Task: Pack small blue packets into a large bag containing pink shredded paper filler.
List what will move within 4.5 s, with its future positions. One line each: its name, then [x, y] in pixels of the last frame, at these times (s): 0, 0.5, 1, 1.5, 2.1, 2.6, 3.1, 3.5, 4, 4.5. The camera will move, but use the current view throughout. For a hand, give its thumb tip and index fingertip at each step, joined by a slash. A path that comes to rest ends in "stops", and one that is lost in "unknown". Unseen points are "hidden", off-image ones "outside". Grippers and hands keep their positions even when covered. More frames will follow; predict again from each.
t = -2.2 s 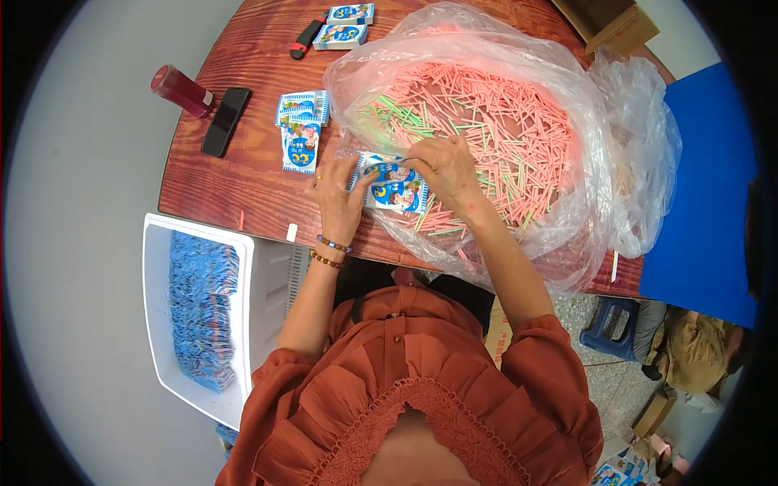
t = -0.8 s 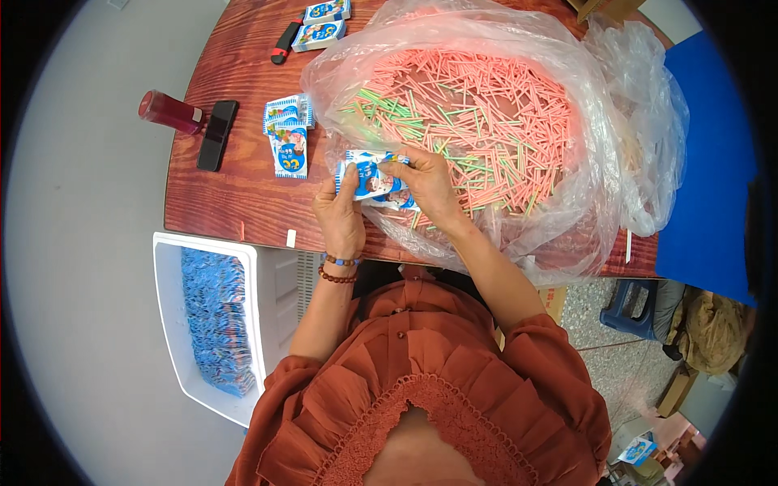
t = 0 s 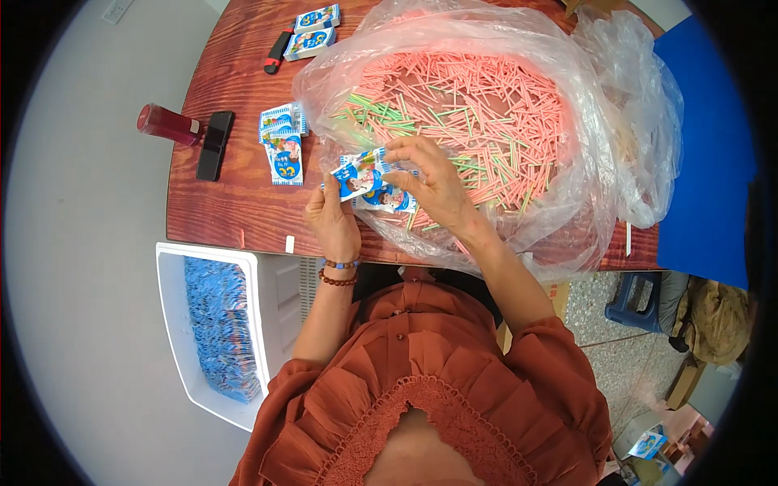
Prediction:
blue and white candy packet: [359, 177] [366, 182] [362, 180] [369, 193] [340, 191] [339, 188] [342, 186] [342, 182] [374, 156] [375, 150]
bunch of pink candy straws: hidden hidden hidden hidden hidden hidden hidden [387, 72] [447, 88] [438, 107]
left hand: [326, 177]/[343, 177] [351, 183]/[354, 180] [326, 177]/[346, 179] [336, 180]/[352, 182] [301, 188]/[325, 186] [307, 186]/[322, 182] [310, 183]/[323, 181] [309, 181]/[325, 178] [343, 158]/[360, 153] [343, 155]/[358, 146]
right hand: [389, 179]/[391, 158] [392, 167]/[390, 156] [403, 175]/[402, 165] [381, 223]/[378, 207] [362, 78]/[368, 75] [375, 82]/[377, 83] [348, 78]/[353, 68] [381, 81]/[381, 78] [441, 76]/[427, 81] [452, 89]/[435, 84]

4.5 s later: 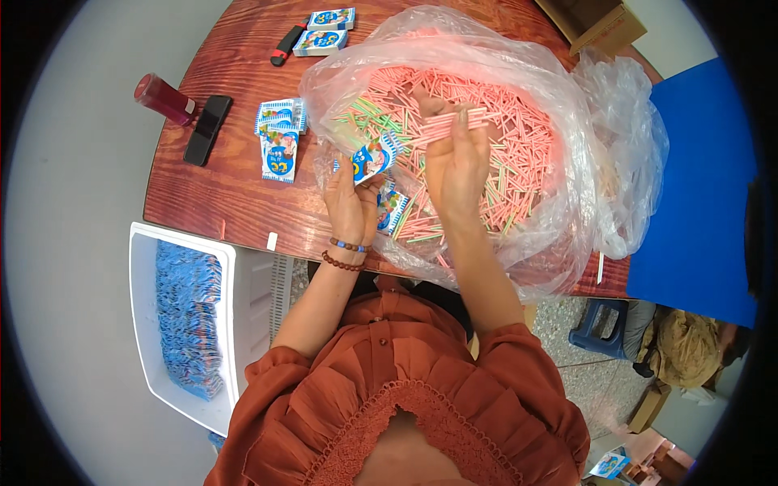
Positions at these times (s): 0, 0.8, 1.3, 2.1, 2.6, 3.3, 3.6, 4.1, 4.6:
blue and white candy packet: [373, 158] [376, 163] [372, 164] [360, 157] [324, 154] [281, 164] stops
blue and white candy packet: [390, 209] [390, 209] [390, 209] [390, 209] [390, 209] [390, 209] [366, 200] [367, 191] [364, 189]
bunch of pink candy straws: [447, 125] [424, 144] [411, 144] hidden hidden hidden hidden hidden hidden
left hand: [342, 158]/[357, 151] [343, 157]/[366, 150] [341, 158]/[362, 147] [339, 154]/[358, 135] [311, 161]/[326, 142] [296, 182]/[269, 161] [307, 181]/[284, 165] [358, 185]/[348, 180] [350, 177]/[352, 172]
right hand: [463, 111]/[448, 103] [426, 138]/[416, 128] [409, 143]/[402, 130] [387, 136]/[379, 106] [352, 153]/[346, 137] [298, 146]/[302, 137] [389, 193]/[397, 179] [390, 181]/[395, 176] [378, 179]/[375, 178]

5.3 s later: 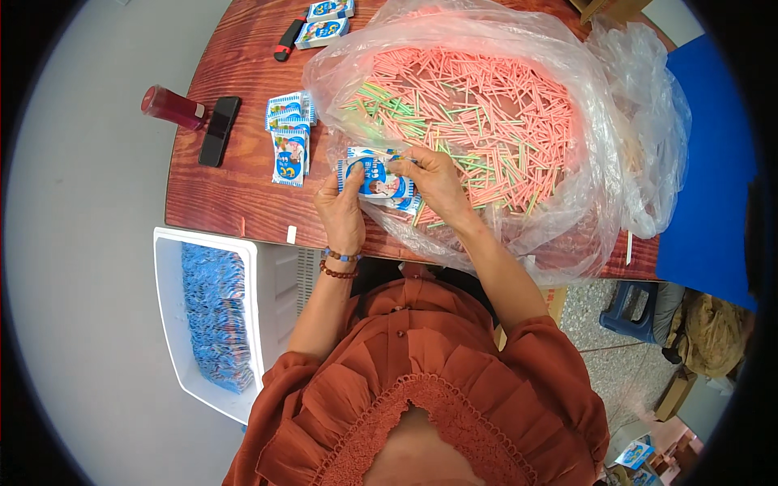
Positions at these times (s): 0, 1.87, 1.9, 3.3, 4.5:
blue and white candy packet: [376, 177] [381, 180] [383, 181] [345, 178] [382, 154]
bunch of green candy straws: hidden hidden hidden [388, 79] [440, 123]
left hand: [357, 169]/[360, 161] [353, 163]/[369, 166] [353, 163]/[369, 166] [323, 173]/[340, 175] [356, 147]/[377, 144]
right hand: [391, 167]/[387, 166] [392, 201]/[395, 182] [391, 203]/[393, 183] [383, 83]/[387, 86] [436, 118]/[428, 110]

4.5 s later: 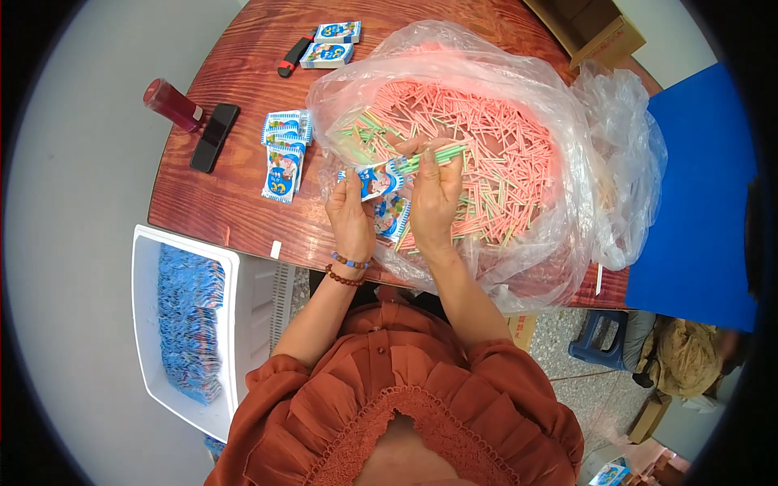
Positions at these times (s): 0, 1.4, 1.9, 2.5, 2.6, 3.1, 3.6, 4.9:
blue and white candy packet: [374, 181] [274, 185] [276, 176] [268, 181] stops
blue and white candy packet: [390, 217] [390, 217] [369, 211] [369, 201] [370, 203] [369, 200] [364, 200] [349, 203]
left hand: [349, 171]/[369, 170] [270, 194]/[273, 193] [272, 189]/[263, 196] [354, 186]/[345, 178] [363, 185]/[364, 182] [352, 187]/[357, 181] [340, 187]/[352, 194] [326, 191]/[335, 199]
right hand: [430, 152]/[423, 144] [290, 166]/[295, 178] [385, 200]/[397, 188] [390, 188]/[391, 186] [388, 192]/[387, 191] [384, 192]/[383, 193] [402, 186]/[398, 188] [375, 107]/[378, 107]

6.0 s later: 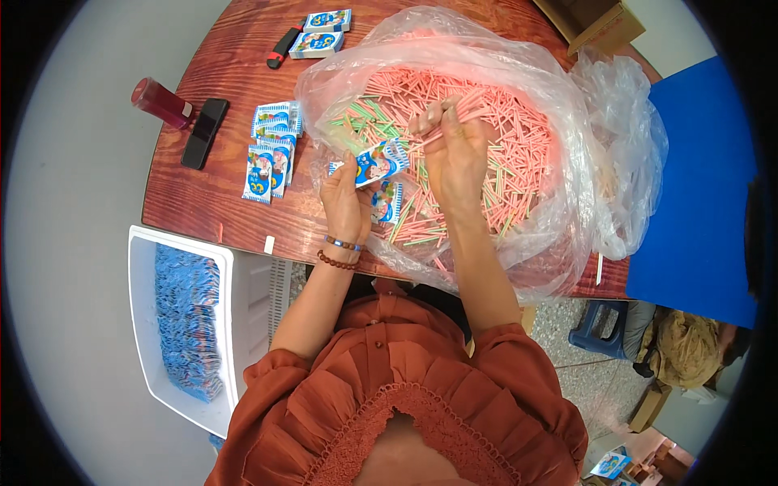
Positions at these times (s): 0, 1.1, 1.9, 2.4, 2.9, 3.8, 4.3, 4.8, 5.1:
blue and white candy packet: [372, 164] [379, 168] [376, 170] [375, 170] [374, 164] [343, 158] [276, 194] [276, 177] [272, 178]
blue and white candy packet: [385, 203] [385, 203] [385, 203] [385, 203] [385, 203] [385, 203] [385, 203] [385, 203] [366, 199]
bunch of pink candy straws: [447, 120] [430, 145] [422, 148] [419, 151] hidden hidden hidden hidden hidden
left hand: [348, 154]/[364, 162] [354, 158]/[373, 164] [352, 161]/[375, 165] [349, 163]/[370, 162] [349, 160]/[365, 147] [321, 157]/[338, 141] [261, 203]/[264, 195] [289, 185]/[251, 169] [283, 179]/[252, 169]
right hand: [453, 109]/[443, 104] [424, 140]/[410, 134] [418, 144]/[404, 137] [408, 148]/[395, 134] [397, 143]/[383, 118] [369, 151]/[361, 134] [289, 168]/[285, 173] [320, 166]/[320, 164] [381, 188]/[386, 176]

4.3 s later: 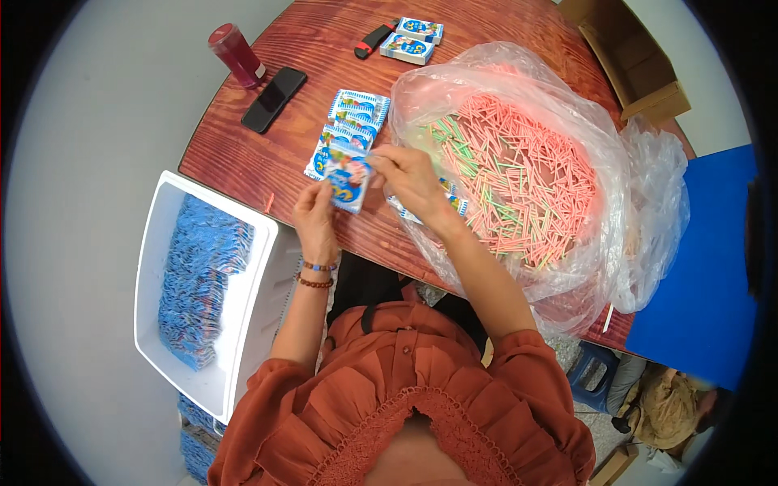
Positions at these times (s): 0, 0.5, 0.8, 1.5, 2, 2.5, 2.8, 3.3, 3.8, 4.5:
blue and white candy packet: [346, 179] [341, 163] stops
blue and white candy packet: [440, 207] [440, 207] [429, 207] [426, 200] [425, 197] [420, 193] [420, 193] [417, 188] [427, 194] [406, 189]
left hand: [325, 183]/[329, 176] [353, 174]/[317, 148] [348, 167]/[318, 148] [423, 193]/[409, 177] [415, 182]/[414, 172] [413, 183]/[416, 175] [411, 182]/[414, 178] [398, 178]/[409, 186] [406, 179]/[420, 188] [385, 177]/[399, 184]
right hand: [371, 158]/[363, 161] [396, 164]/[393, 163] [444, 201]/[450, 191] [447, 194]/[453, 187] [449, 181]/[449, 178] [443, 191]/[437, 184] [444, 191]/[438, 185] [464, 186]/[456, 190] [446, 219]/[444, 210] [430, 119]/[432, 113]

